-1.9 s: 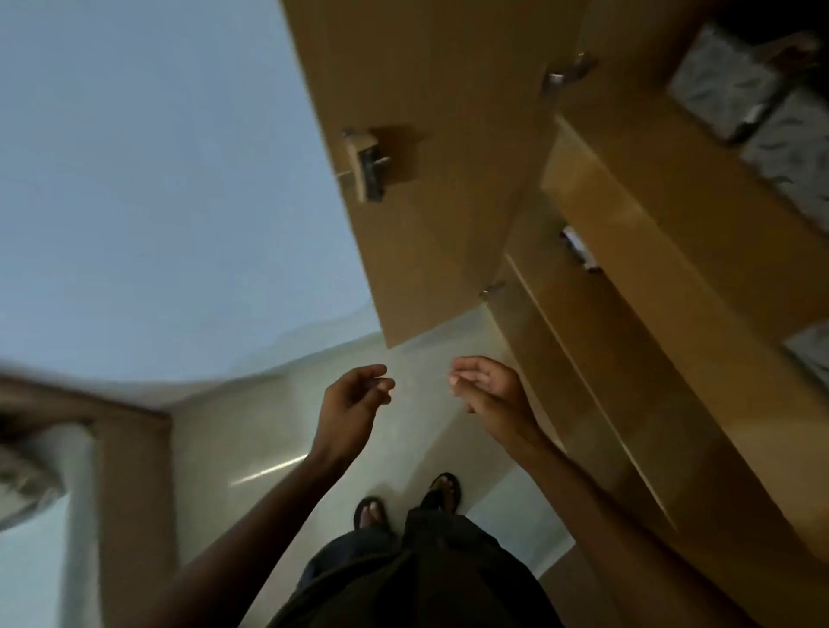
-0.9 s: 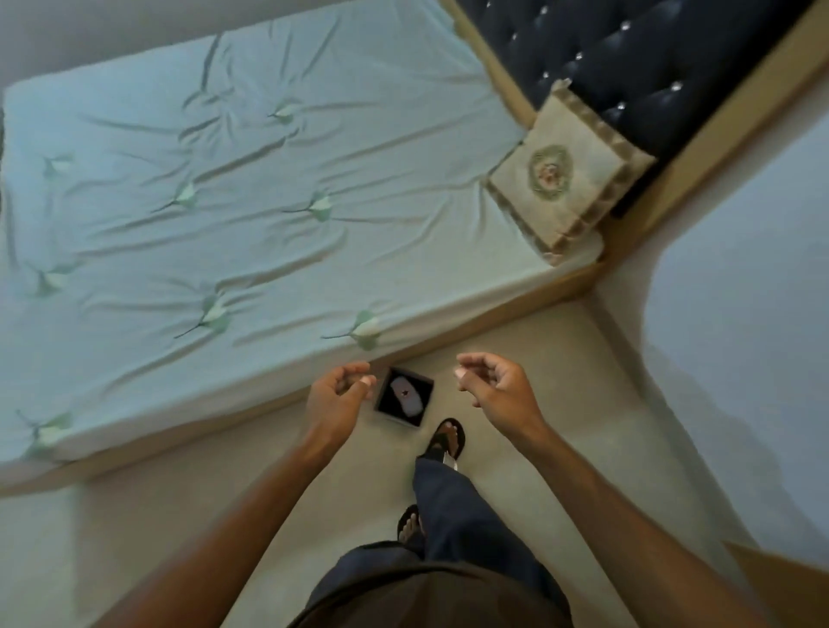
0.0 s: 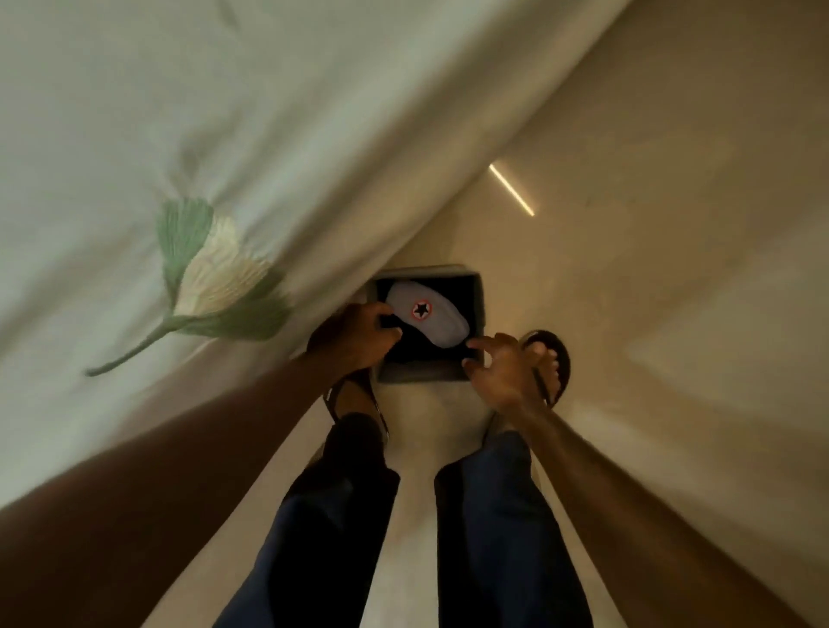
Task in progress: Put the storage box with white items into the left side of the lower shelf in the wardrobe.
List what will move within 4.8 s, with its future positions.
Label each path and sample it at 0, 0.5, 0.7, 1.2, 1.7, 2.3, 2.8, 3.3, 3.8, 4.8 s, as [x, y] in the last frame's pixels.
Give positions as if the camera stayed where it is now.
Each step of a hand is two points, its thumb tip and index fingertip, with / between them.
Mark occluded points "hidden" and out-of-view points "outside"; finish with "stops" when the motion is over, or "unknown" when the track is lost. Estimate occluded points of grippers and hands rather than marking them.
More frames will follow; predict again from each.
small gray patterned storage box with star-logo sock: [427, 324] [441, 350] [531, 408] hidden hidden hidden hidden hidden hidden hidden
left hand: [403, 332]/[391, 312] [394, 365]/[394, 356] [483, 440]/[461, 413] unknown
right hand: [465, 357]/[468, 343] [502, 390]/[503, 372] [630, 498]/[616, 458] unknown

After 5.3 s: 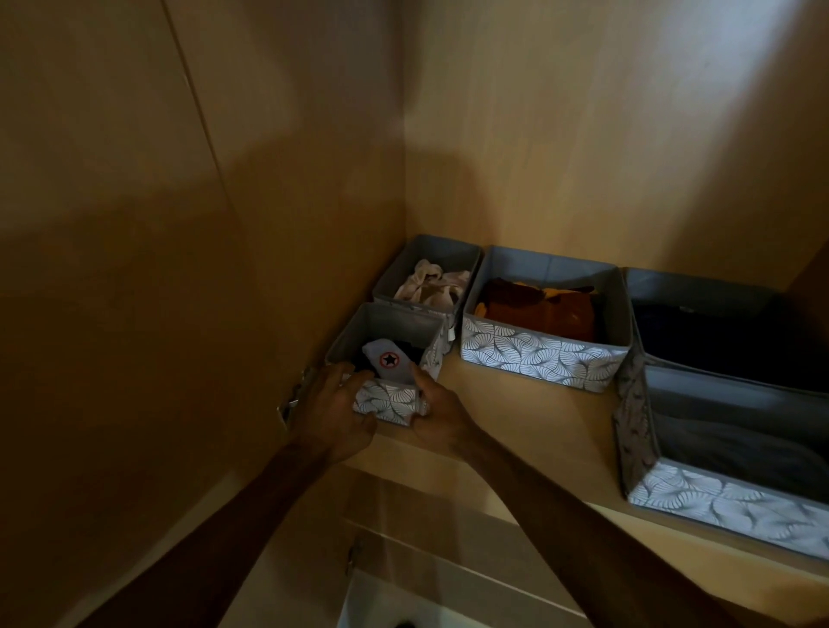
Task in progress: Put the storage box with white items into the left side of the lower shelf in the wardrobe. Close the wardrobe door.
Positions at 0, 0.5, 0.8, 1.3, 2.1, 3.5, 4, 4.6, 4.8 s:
left hand: [370, 419]/[365, 376] [370, 417]/[365, 371] [377, 412]/[368, 367] [396, 475]/[397, 459] outside unknown
right hand: [407, 419]/[415, 365] [410, 427]/[416, 367] [417, 433]/[421, 368] [466, 483]/[465, 447] outside unknown

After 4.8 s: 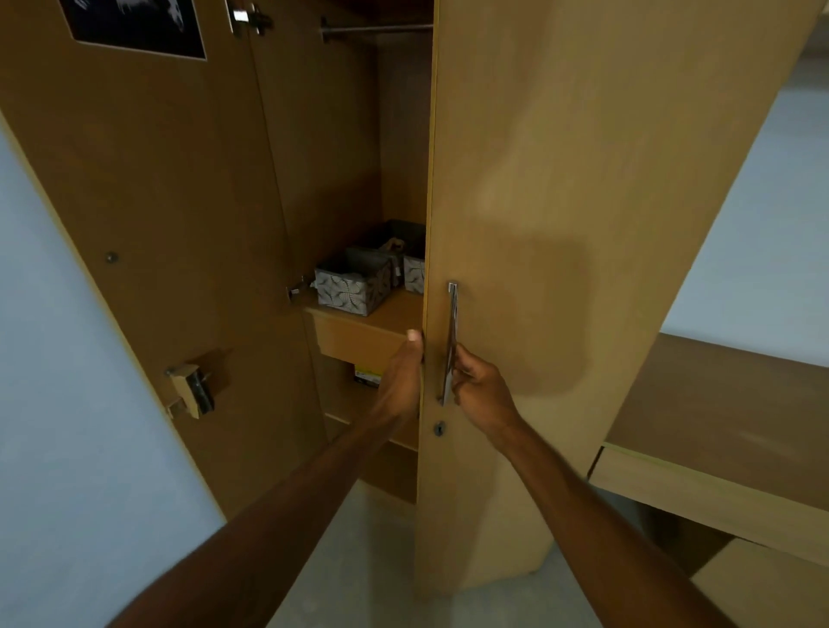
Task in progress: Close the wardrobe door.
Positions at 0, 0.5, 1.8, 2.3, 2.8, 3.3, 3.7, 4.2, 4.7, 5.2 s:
wooden wardrobe door with handle and keyhole: [557, 278] [552, 251] [541, 209] stops
wooden wardrobe door with inner latch and picture: [194, 265] [194, 265] [194, 265] [194, 265] [191, 243] [249, 232] [299, 212] [339, 198] [354, 197] [365, 216]
left hand: [418, 331]/[451, 336] [413, 282]/[426, 284] [316, 349]/[321, 344] [110, 328]/[104, 325] [138, 313]/[158, 317] [272, 312]/[277, 308] [344, 303]/[343, 301] [397, 281]/[392, 282] [419, 266]/[414, 267] [392, 281]/[387, 279]
right hand: [452, 377]/[442, 339] [434, 325]/[428, 293] [368, 352]/[364, 347] [189, 323]/[184, 317] [184, 313]/[206, 284] [274, 299]/[284, 245] [353, 281]/[367, 234] [411, 261]/[419, 216] [432, 253]/[442, 206] [421, 295]/[435, 249]

